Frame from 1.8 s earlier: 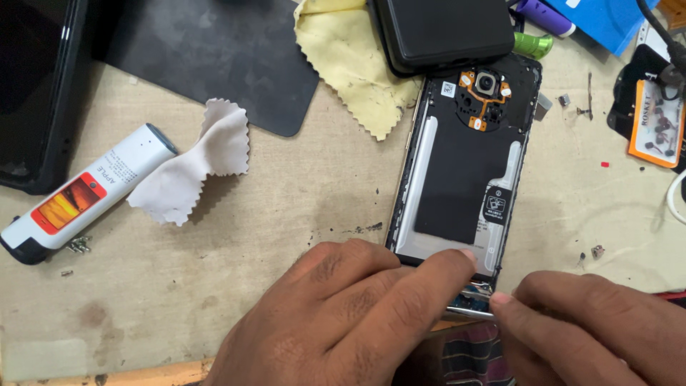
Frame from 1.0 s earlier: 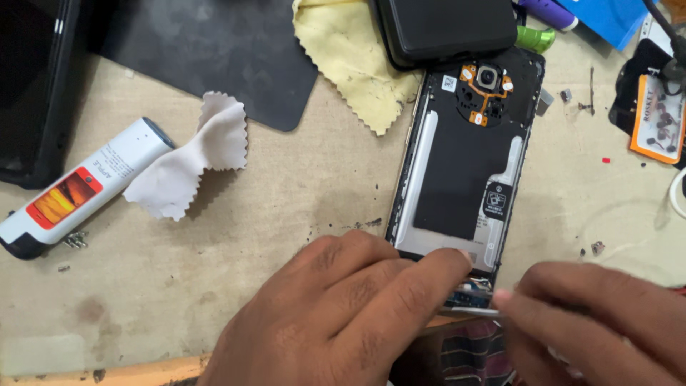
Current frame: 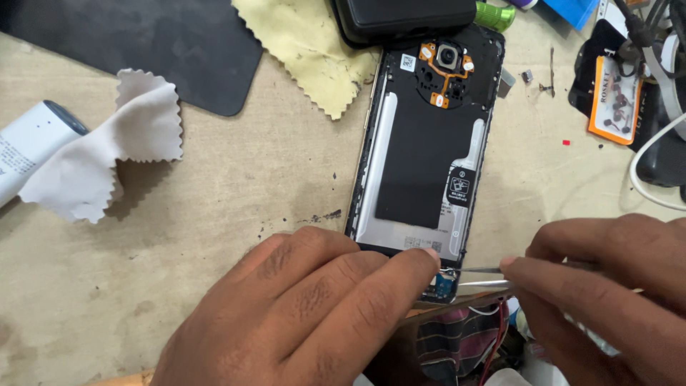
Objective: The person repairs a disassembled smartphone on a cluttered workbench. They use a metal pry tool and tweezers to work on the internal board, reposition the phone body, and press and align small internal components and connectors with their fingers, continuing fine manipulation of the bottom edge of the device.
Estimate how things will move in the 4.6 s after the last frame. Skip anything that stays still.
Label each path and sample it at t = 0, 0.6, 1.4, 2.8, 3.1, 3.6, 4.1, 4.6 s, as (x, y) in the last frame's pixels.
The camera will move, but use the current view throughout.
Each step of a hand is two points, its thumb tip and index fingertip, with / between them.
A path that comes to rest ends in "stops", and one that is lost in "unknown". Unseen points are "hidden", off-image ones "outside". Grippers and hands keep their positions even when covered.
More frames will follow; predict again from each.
metal tweezers with wrapped grip: (495, 279) (524, 281) (473, 264) (511, 307) (515, 301) (513, 285) (517, 283) (511, 291)
left hand: (394, 328)/(416, 244) (391, 334)/(419, 245) (377, 327)/(412, 247) (412, 336)/(431, 244) (394, 317)/(421, 225) (409, 324)/(425, 233) (416, 334)/(421, 237) (402, 328)/(425, 246)
right hand: (521, 295)/(505, 268) (506, 314)/(488, 278) (499, 263)/(481, 246) (454, 294)/(455, 256) (464, 304)/(466, 279) (455, 291)/(470, 272) (455, 293)/(473, 283) (455, 298)/(465, 284)

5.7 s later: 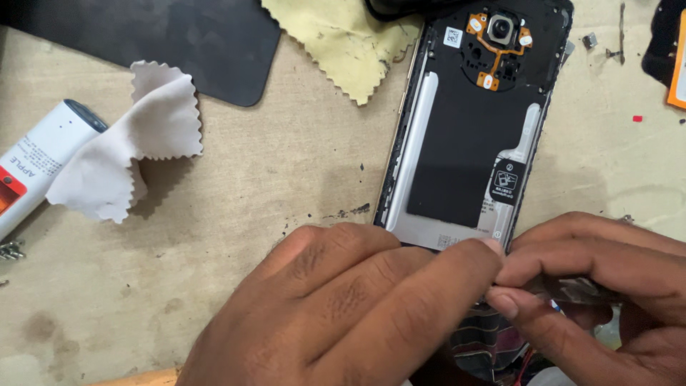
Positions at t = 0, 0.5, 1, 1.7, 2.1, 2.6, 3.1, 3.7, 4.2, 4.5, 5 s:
metal tweezers with wrapped grip: (573, 291) (557, 318) (540, 344) (563, 287) (567, 294) (529, 369) (515, 368) (496, 359) (508, 362) (490, 355) (478, 339)
small blue circuit board: hidden hidden (478, 297) (486, 295) hidden hidden hidden (440, 279) (450, 274) (463, 272) (479, 269)
left hand: (450, 334)/(468, 239) (464, 342)/(476, 245) (447, 346)/(459, 241) (448, 339)/(466, 242) (451, 341)/(470, 242) (469, 322)/(476, 249) (461, 348)/(491, 274) (460, 351)/(479, 282) (429, 320)/(471, 207) (473, 351)/(497, 214) (447, 346)/(478, 212)
right hand: (505, 295)/(505, 281) (479, 329)/(490, 273) (478, 326)/(495, 280) (492, 310)/(500, 269) (502, 291)/(494, 269) (489, 311)/(504, 292) (499, 334)/(495, 296) (507, 343)/(485, 290) (481, 321)/(463, 273) (502, 338)/(468, 283) (501, 344)/(470, 285)

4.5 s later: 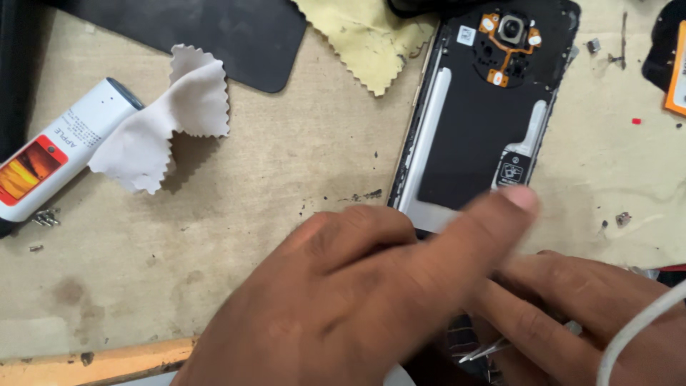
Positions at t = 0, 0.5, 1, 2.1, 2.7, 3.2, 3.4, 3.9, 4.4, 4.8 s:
metal tweezers with wrapped grip: (489, 350) (477, 336) (502, 366) (648, 195) (646, 97) stops
small blue circuit board: (464, 269) (480, 268) (482, 277) (484, 277) (477, 276) (478, 275) (476, 276) stops
left hand: (476, 330)/(503, 200) (452, 325)/(485, 198) (441, 326)/(483, 212) (421, 331)/(451, 262) (424, 316)/(444, 268) (426, 324)/(453, 271) (429, 320)/(457, 270) (411, 319)/(442, 269) (417, 313)/(444, 268) (431, 299)/(456, 269)
right hand: (500, 334)/(469, 279) (499, 342)/(470, 282) (499, 360)/(455, 301) (594, 184)/(620, 135) (507, 284)/(509, 259) (496, 284)/(500, 251) (497, 287)/(496, 253) (496, 291)/(495, 255) (497, 290)/(489, 255) (493, 283)/(489, 247)

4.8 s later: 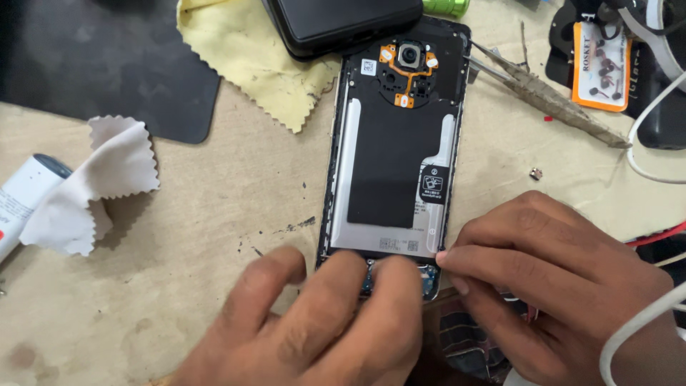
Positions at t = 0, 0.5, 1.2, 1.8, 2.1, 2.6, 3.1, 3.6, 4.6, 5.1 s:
small blue circuit board: (426, 281) (423, 277) (423, 284) (426, 284) (422, 281) (415, 277) (414, 277) (411, 277) (416, 281) (405, 279)
left hand: (392, 306)/(409, 275) (391, 334)/(388, 289) (379, 322)/(396, 277) (386, 319)/(394, 283) (401, 320)/(382, 295) (369, 323)/(376, 285) (370, 329)/(375, 284) (374, 324)/(382, 280) (375, 323)/(387, 278) (353, 323)/(372, 281)
right hand: (456, 281)/(444, 248) (456, 287)/(448, 252) (458, 308)/(441, 281) (455, 312)/(438, 280) (443, 310)/(440, 275) (448, 308)/(428, 276) (457, 316)/(423, 281) (442, 309)/(428, 278) (445, 307)/(431, 278) (456, 328)/(433, 275)

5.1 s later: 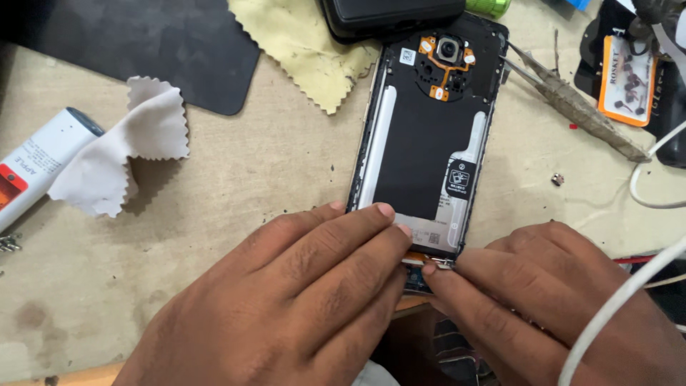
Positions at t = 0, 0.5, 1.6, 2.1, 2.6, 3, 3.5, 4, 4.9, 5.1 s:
small blue circuit board: (417, 278) (420, 273) (433, 277) (441, 281) (438, 275) (447, 272) (435, 276) stops
left hand: (366, 316)/(388, 275) (369, 313)/(376, 274) (386, 305)/(408, 243) (407, 286)/(430, 237) (433, 289)/(451, 256) (434, 326)/(437, 298) (437, 300)/(436, 277) (415, 314)/(423, 278) (421, 318)/(421, 278) (422, 310)/(419, 271)
right hand: (460, 332)/(442, 277) (443, 313)/(443, 271) (452, 281)/(455, 250) (462, 291)/(462, 261) (493, 284)/(465, 251) (492, 286)/(472, 252) (486, 320)/(459, 277) (466, 334)/(453, 301) (439, 342)/(440, 304) (442, 337)/(439, 300)

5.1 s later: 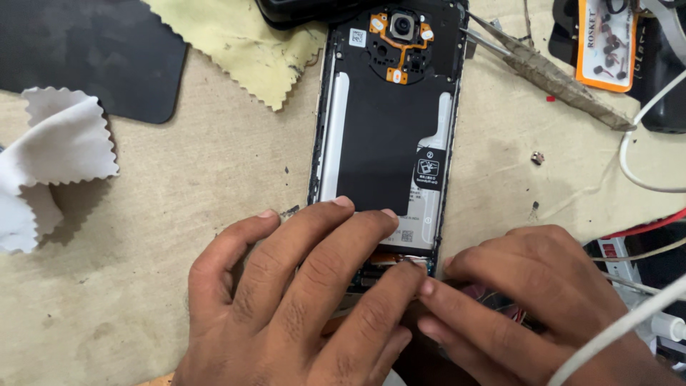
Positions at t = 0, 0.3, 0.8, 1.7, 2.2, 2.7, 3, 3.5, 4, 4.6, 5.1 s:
small blue circuit board: (419, 268) (397, 269) (395, 269) (417, 270) (413, 270) (416, 270) (402, 274) stops
left hand: (408, 305)/(401, 265) (399, 303)/(407, 264) (401, 300)/(404, 263) (391, 326)/(404, 287) (395, 316)/(403, 282) (391, 310)/(403, 278) (391, 303)/(410, 272) (388, 333)/(384, 297) (381, 305)/(386, 290) (375, 305)/(385, 290) (369, 312)/(381, 292)
right hand: (434, 328)/(426, 291) (431, 324)/(429, 292) (441, 311)/(438, 277) (454, 303)/(434, 265) (456, 297)/(438, 253) (489, 291)/(446, 248) (460, 301)/(436, 262) (453, 330)/(432, 286) (444, 329)/(425, 286) (442, 330)/(419, 287) (442, 327)/(419, 284)

